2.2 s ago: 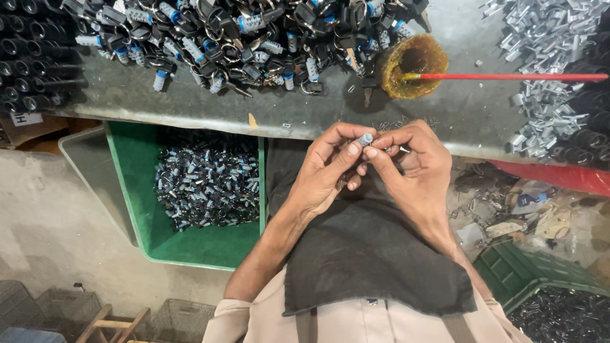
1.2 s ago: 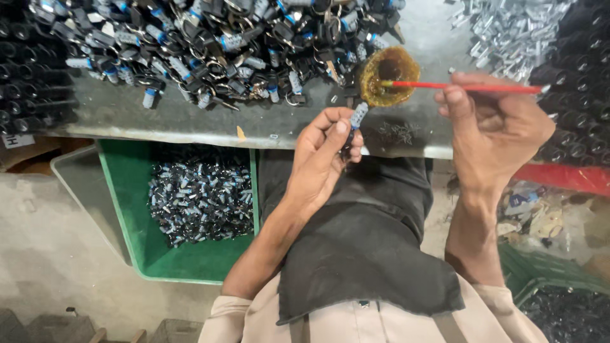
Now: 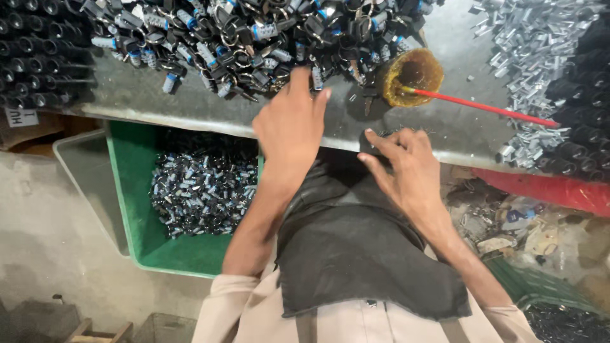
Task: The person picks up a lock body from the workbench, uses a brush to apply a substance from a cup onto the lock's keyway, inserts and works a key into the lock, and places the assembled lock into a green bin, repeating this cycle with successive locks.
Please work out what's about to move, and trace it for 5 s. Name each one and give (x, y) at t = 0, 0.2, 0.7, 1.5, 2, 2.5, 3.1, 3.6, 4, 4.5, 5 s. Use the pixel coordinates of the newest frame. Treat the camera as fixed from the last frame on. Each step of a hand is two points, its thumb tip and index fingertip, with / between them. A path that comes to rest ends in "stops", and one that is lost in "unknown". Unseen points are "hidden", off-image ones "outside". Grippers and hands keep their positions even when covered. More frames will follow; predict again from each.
red-handled brush: (477, 106) (477, 106) (477, 106) (477, 106) (490, 119) (489, 91) stops
lock cylinder with keys: (316, 78) (333, 96) (355, 152) (364, 160) (374, 105) (317, 147) hidden hidden hidden hidden hidden
lock cylinder with keys: hidden hidden hidden hidden hidden hidden hidden (346, 95) (287, 102) (359, 146) (363, 146)
left hand: (323, 95)/(307, 85) (336, 100)/(326, 90) (350, 161)/(357, 147) (355, 165)/(366, 153) (356, 113)/(370, 107) (309, 147)/(324, 137) (360, 82)/(373, 54) (345, 103)/(342, 84) (285, 99)/(314, 104) (353, 155)/(360, 144) (351, 154)/(362, 144)
right hand: (365, 159)/(368, 134) (367, 161)/(365, 140) (363, 161)/(372, 153) (394, 159)/(420, 129) (514, 117)/(509, 116) (433, 138)/(434, 124) (383, 147)/(391, 122) (355, 158)/(358, 140) (379, 156)/(389, 158) (370, 156)/(377, 151) (419, 141)/(446, 106)

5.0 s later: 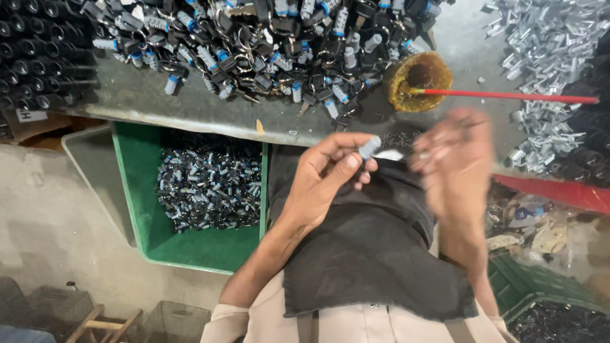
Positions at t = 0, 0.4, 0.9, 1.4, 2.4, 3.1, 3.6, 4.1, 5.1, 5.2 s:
red-handled brush: (503, 95) (511, 112) (493, 118) (511, 76) stops
lock cylinder with keys: (368, 148) (381, 106) (369, 133) hidden hidden hidden hidden hidden hidden hidden
lock cylinder with keys: hidden hidden hidden hidden (345, 177) (354, 158) (308, 178) (335, 155) (351, 166) (360, 172)
lock cylinder with keys: hidden hidden hidden hidden (343, 136) hidden hidden (348, 100) stops
left hand: (355, 156)/(367, 145) (366, 113)/(380, 108) (348, 137)/(368, 129) (314, 121)/(302, 129) (333, 131)/(363, 114) (345, 155)/(384, 141) (304, 172)/(337, 157) (330, 163)/(335, 148) (344, 170)/(357, 160) (348, 175)/(361, 161)
right hand: (426, 143)/(455, 107) (522, 109)/(520, 107) (482, 122)/(471, 120) (378, 143)/(381, 119) (381, 161)/(389, 155) (368, 173)/(373, 154) (361, 167)/(368, 162) (347, 163)/(357, 156) (359, 175)/(379, 158) (385, 163)/(409, 129)

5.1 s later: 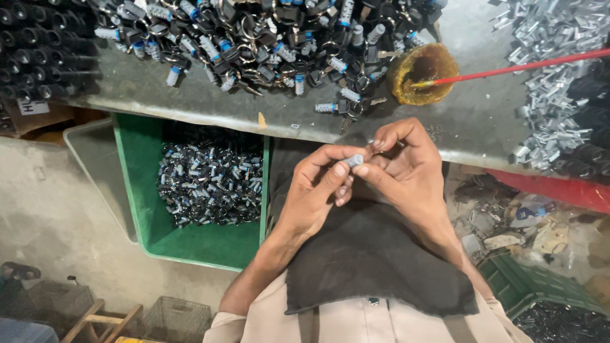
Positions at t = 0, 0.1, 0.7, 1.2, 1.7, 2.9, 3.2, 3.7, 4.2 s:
red-handled brush: (510, 70) (510, 70) (516, 115) (516, 67) stops
lock cylinder with keys: (354, 161) (363, 167) (380, 105) (327, 180) hidden hidden hidden hidden hidden
lock cylinder with keys: (326, 108) (326, 108) (326, 108) (326, 108) (326, 108) (370, 124) (362, 139) (364, 143) (378, 145)
left hand: (346, 165)/(359, 155) (350, 169)/(364, 156) (362, 114)/(375, 108) (326, 175)/(342, 157) (330, 119)/(323, 100) (373, 131)/(363, 124) (359, 148)/(369, 127) (359, 153)/(368, 138) (364, 153)/(376, 139)
right hand: (362, 170)/(382, 152) (387, 158)/(413, 124) (526, 106)/(515, 109) (424, 147)/(427, 124) (374, 154)/(381, 116) (384, 140)/(390, 135) (377, 149)/(384, 144) (373, 154)/(381, 149) (450, 119)/(486, 87)

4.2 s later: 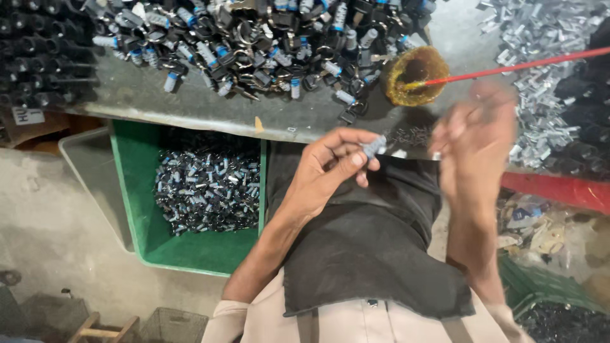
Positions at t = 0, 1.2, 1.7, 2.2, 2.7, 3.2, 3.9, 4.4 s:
red-handled brush: (507, 69) (513, 111) (501, 76) stops
lock cylinder with keys: (373, 148) (383, 116) hidden hidden hidden hidden hidden hidden
lock cylinder with keys: (346, 97) (346, 97) (346, 97) (345, 107) (328, 140) (366, 146) (363, 146) (367, 154)
left hand: (359, 156)/(371, 142) (365, 124)/(375, 118) (255, 179)/(255, 165) (340, 115)/(334, 104) (308, 121)/(335, 127) (355, 146)/(351, 114) (353, 153)/(363, 143) (352, 152)/(370, 149)
right hand: (442, 120)/(475, 89) (516, 108)/(517, 109) (367, 158)/(367, 132) (371, 158)/(369, 149) (389, 153)/(396, 153) (373, 156)/(379, 148) (372, 158)/(384, 151) (370, 163)/(388, 149)

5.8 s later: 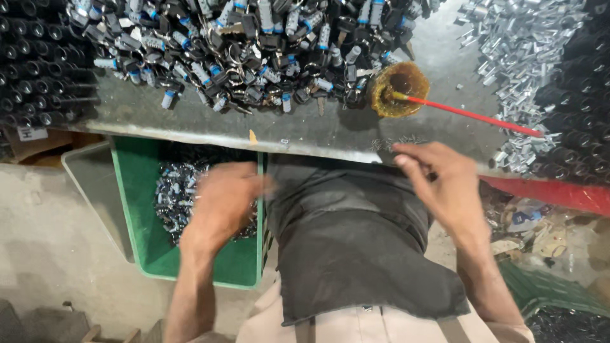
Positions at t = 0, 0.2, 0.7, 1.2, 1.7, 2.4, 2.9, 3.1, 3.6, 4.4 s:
red-handled brush: (467, 114) (467, 114) (467, 114) (467, 114) (467, 114) (488, 119) (475, 90) stops
lock cylinder with keys: (324, 85) (324, 85) (323, 109) (346, 152) (362, 159) (367, 111) (333, 167) hidden hidden hidden
lock cylinder with keys: hidden hidden (356, 94) (356, 94) (356, 94) (356, 94) (356, 94) (356, 94) (356, 94) (339, 168)
left hand: (264, 193)/(267, 183) (257, 168)/(251, 159) (323, 120)/(321, 103) (339, 151)/(359, 146) (354, 165)/(366, 156) (351, 119)/(364, 114) (333, 168)/(348, 159) (239, 183)/(232, 174) (329, 131)/(320, 125) (363, 171)/(363, 170)
right hand: (401, 158)/(400, 145) (379, 170)/(378, 153) (379, 168)/(372, 156) (381, 170)/(388, 165) (369, 165)/(380, 162) (500, 114)/(498, 111) (435, 135)/(435, 125) (380, 172)/(379, 155) (376, 170)/(370, 161) (373, 176)/(380, 168)

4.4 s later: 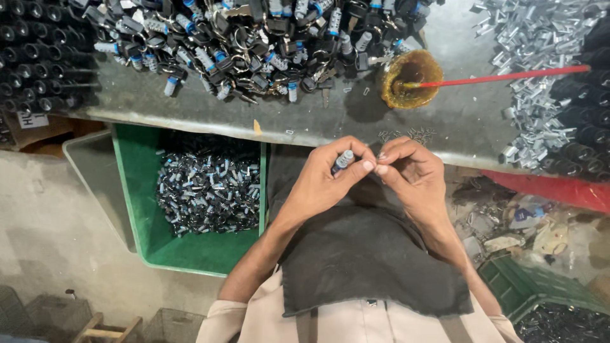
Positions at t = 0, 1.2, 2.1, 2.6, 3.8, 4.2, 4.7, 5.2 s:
red-handled brush: (496, 77) (496, 77) (508, 113) (481, 112) (481, 112) (481, 112) (495, 111) (497, 111)
lock cylinder with keys: (344, 160) (367, 153) (379, 110) hidden hidden hidden hidden hidden
lock cylinder with keys: hidden hidden hidden hidden (363, 150) (367, 156) (377, 105) (359, 149)
left hand: (369, 163)/(369, 163) (358, 155)/(372, 147) (362, 118)/(374, 113) (293, 156)/(295, 139) (356, 158)/(363, 144) (357, 160)/(371, 152) (362, 112)/(374, 106) (344, 142)/(361, 135)
right hand: (378, 169)/(386, 161) (369, 161)/(383, 156) (507, 114)/(509, 111) (367, 159)/(364, 136) (373, 162)/(381, 155) (372, 167)/(387, 155) (498, 111)/(500, 106) (493, 109)/(492, 100)

